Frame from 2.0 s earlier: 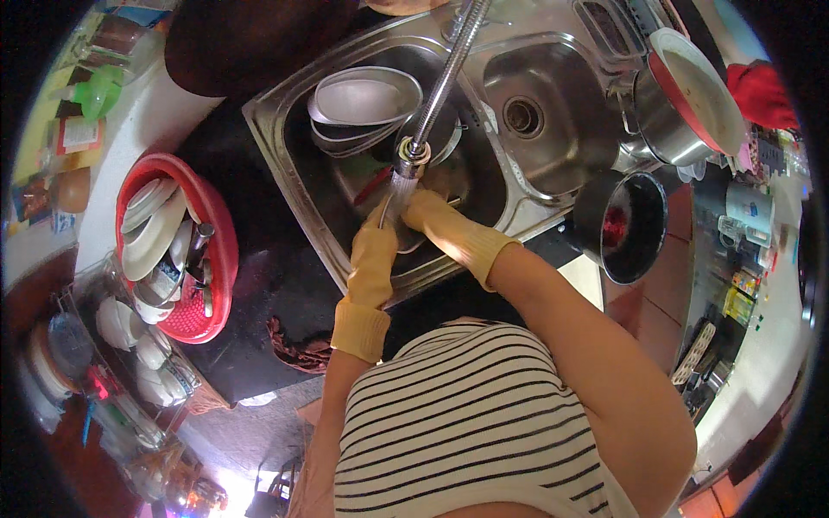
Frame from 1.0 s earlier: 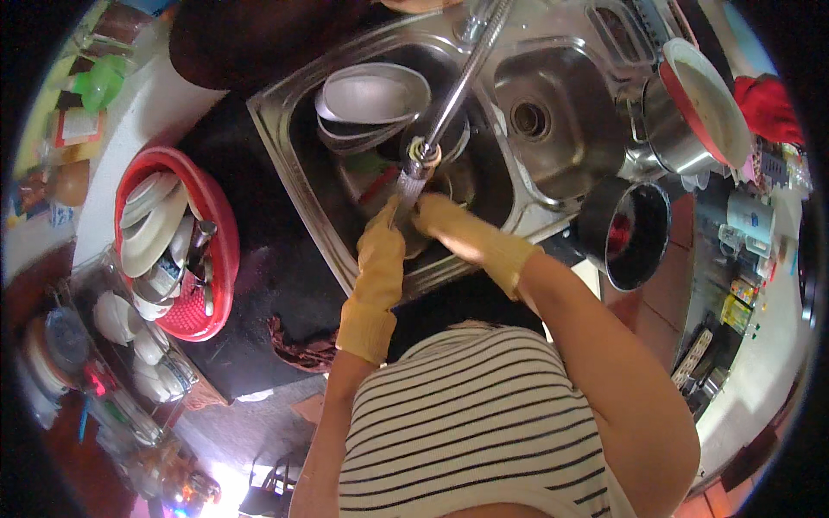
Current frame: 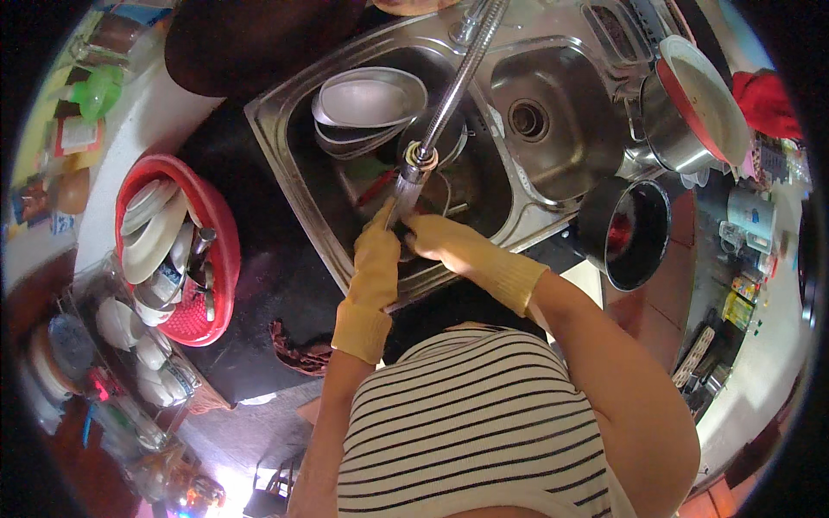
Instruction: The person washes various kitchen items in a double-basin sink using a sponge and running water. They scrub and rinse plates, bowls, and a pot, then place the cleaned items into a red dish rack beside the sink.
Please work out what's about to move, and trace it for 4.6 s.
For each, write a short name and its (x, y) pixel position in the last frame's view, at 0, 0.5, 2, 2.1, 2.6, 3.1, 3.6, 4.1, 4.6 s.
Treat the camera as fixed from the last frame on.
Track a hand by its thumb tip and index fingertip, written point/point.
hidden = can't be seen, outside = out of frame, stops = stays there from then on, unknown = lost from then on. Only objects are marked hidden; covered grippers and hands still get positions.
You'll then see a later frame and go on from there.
oval metal pan: (422, 210) (422, 205) (431, 209) (430, 207) (439, 200) (438, 196) (428, 175) (429, 179) (420, 195)
left hand: (387, 233)/(391, 198) (383, 229)/(390, 197) (383, 199)/(401, 180) (385, 204)/(395, 188) (419, 167)/(399, 179) (429, 173)/(419, 162) (427, 190)/(427, 187) (398, 179)/(412, 188) (396, 182)/(413, 195)
right hand: (410, 234)/(403, 220) (395, 239)/(386, 226) (399, 248)/(394, 231) (402, 247)/(394, 227) (397, 231)/(395, 210) (435, 215)/(438, 207) (405, 212)/(399, 201) (405, 229)/(404, 215) (415, 228)/(408, 217)

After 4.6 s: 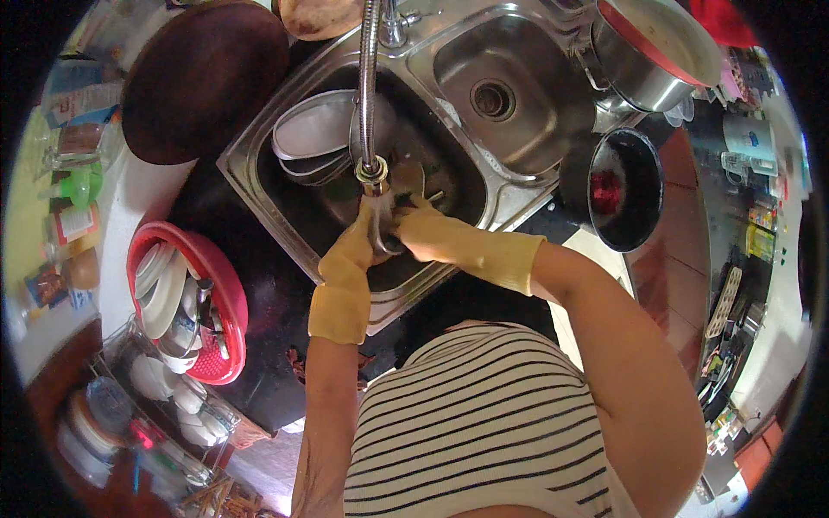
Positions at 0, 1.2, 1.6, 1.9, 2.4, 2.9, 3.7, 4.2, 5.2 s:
oval metal pan: (398, 205) (408, 205) (395, 199) (392, 217) (397, 205) (385, 203) (406, 204) (414, 191) (412, 194)
left hand: (369, 199)/(392, 206) (367, 193)/(397, 202) (351, 186)/(378, 204) (376, 196)/(378, 188) (391, 208)/(391, 197) (364, 216)/(384, 217) (392, 207)/(392, 203) (401, 193)/(408, 194) (382, 206)/(394, 208)
right hand: (402, 237)/(393, 228) (385, 245)/(381, 241) (411, 231)/(398, 223) (391, 203)/(389, 203) (390, 191)/(383, 196) (383, 252)/(371, 247) (420, 196)/(421, 192) (411, 215)/(402, 211) (432, 230)/(420, 219)

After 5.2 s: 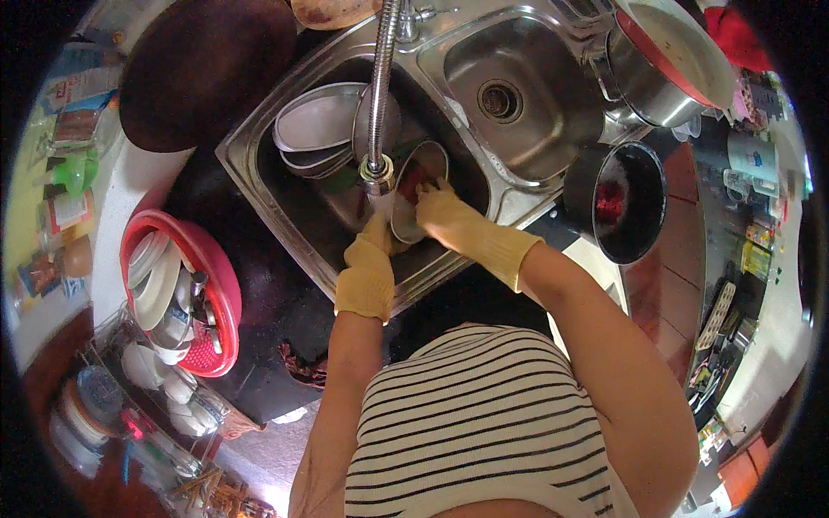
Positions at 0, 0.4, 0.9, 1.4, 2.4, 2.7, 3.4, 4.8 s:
red and green sponge: (414, 183) (413, 181) (411, 197) hidden hidden hidden hidden (404, 217)
left hand: (385, 199)/(398, 201) (390, 194)/(405, 197) (394, 190)/(411, 192) (382, 186)/(402, 190) (381, 180)/(404, 188) (388, 180)/(404, 197) (408, 206)/(403, 185) (385, 180)/(405, 185)
right hand: (435, 227)/(423, 215) (421, 219)/(415, 207) (418, 227)/(411, 220) (412, 190)/(405, 166) (405, 235)/(400, 213) (376, 219)/(375, 209) (430, 143)/(418, 148) (406, 211)/(396, 206)

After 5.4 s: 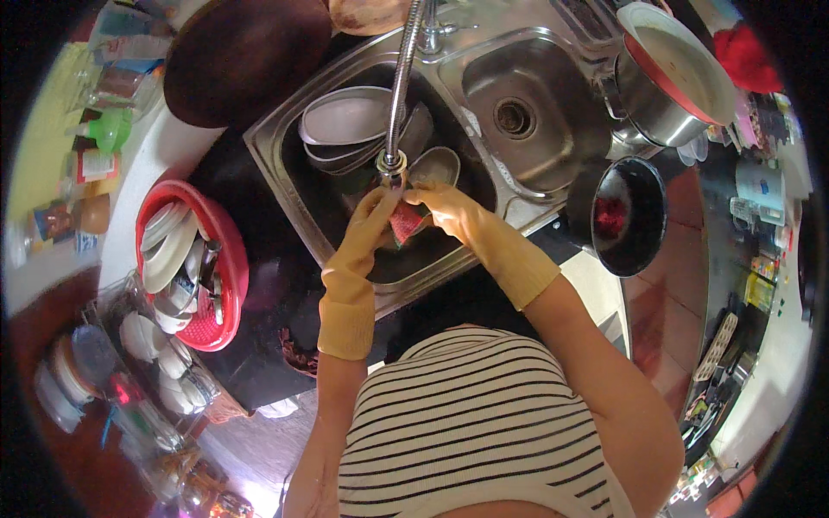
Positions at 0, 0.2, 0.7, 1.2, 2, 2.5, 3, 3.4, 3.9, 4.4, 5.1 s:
oval metal pan: (427, 184) (427, 184) (427, 184) (429, 191) (428, 192) (418, 201) (423, 222) (454, 215) (499, 113) (425, 213) (409, 207)
red and green sponge: (408, 221) (402, 226) (415, 197) (451, 178) (483, 64) (467, 25) (468, 243) (480, 221) (531, 157) (457, 207) (483, 139)
left hand: (396, 193)/(402, 193) (389, 205)/(388, 208) (379, 212)/(381, 203) (415, 170)/(419, 168) (399, 220)/(392, 215) (388, 218)/(385, 209) (382, 230)/(384, 223) (430, 185)/(407, 212) (413, 176)/(411, 170) (375, 189)/(412, 208) (384, 217)/(379, 198)
right hand: (402, 196)/(400, 191) (396, 188)/(395, 190) (393, 172)/(397, 173) (446, 166)/(444, 158) (473, 41)/(471, 55) outside/(456, 9) (455, 258)/(448, 228) (468, 229)/(457, 214) (530, 130)/(529, 136) (447, 217)/(442, 215) (504, 104)/(473, 99)

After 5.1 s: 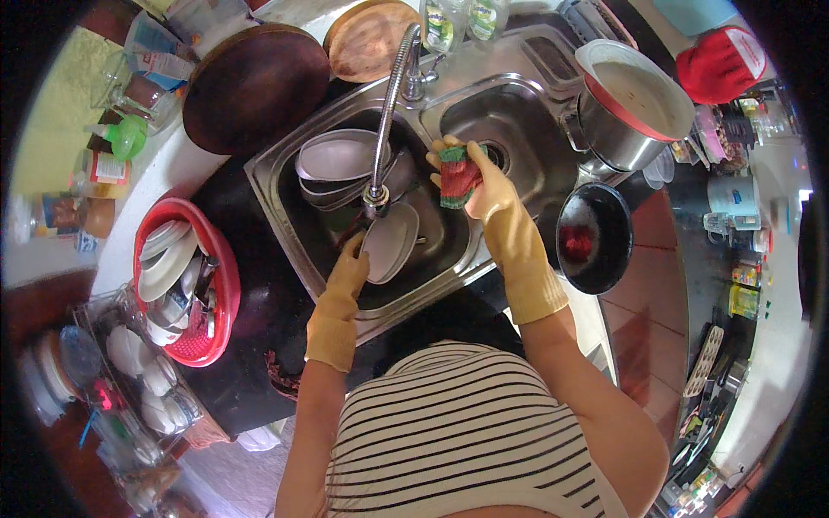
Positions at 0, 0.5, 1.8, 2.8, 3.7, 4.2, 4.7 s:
oval metal pan: (390, 242) (391, 239) (406, 226) stops
red and green sponge: (456, 176) (474, 141) (454, 182) hidden hidden hidden (555, 63)
left hand: (367, 252)/(363, 234) (367, 248)/(355, 234) (445, 229)/(443, 203) (370, 258)/(372, 247) (375, 262)/(373, 250) (373, 266)/(371, 253) (533, 233)/(549, 216)
right hand: (473, 144)/(446, 141) (474, 112)/(468, 113) (453, 163)/(454, 157) (479, 92)/(474, 117) (530, 51)/(543, 52) (493, 53)/(507, 45) (608, 184)/(599, 179)

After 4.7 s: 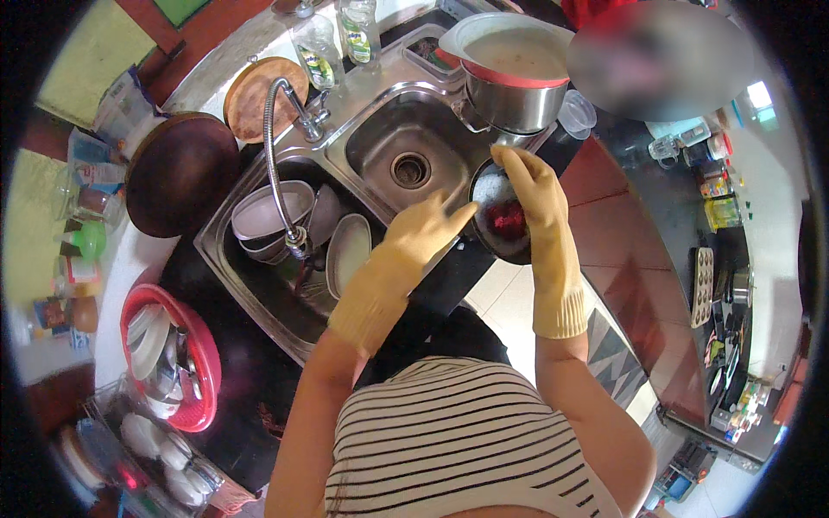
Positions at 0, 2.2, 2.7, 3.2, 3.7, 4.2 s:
black pot: (505, 211) (404, 174) stops
clear dish soap bottle: (316, 52) (469, 179) (466, 180) (478, 192) (481, 194) (349, 50)
left hand: (452, 227)/(464, 206) (465, 192)/(469, 180) (474, 193)/(481, 188) (479, 207)/(485, 201) (473, 201)/(481, 200) (376, 220)/(373, 213)
right hand: (508, 154)/(504, 152) (439, 174)/(457, 154) (455, 190)/(474, 168) (460, 197)/(481, 175) (448, 189)/(467, 173) (333, 55)/(345, 41)

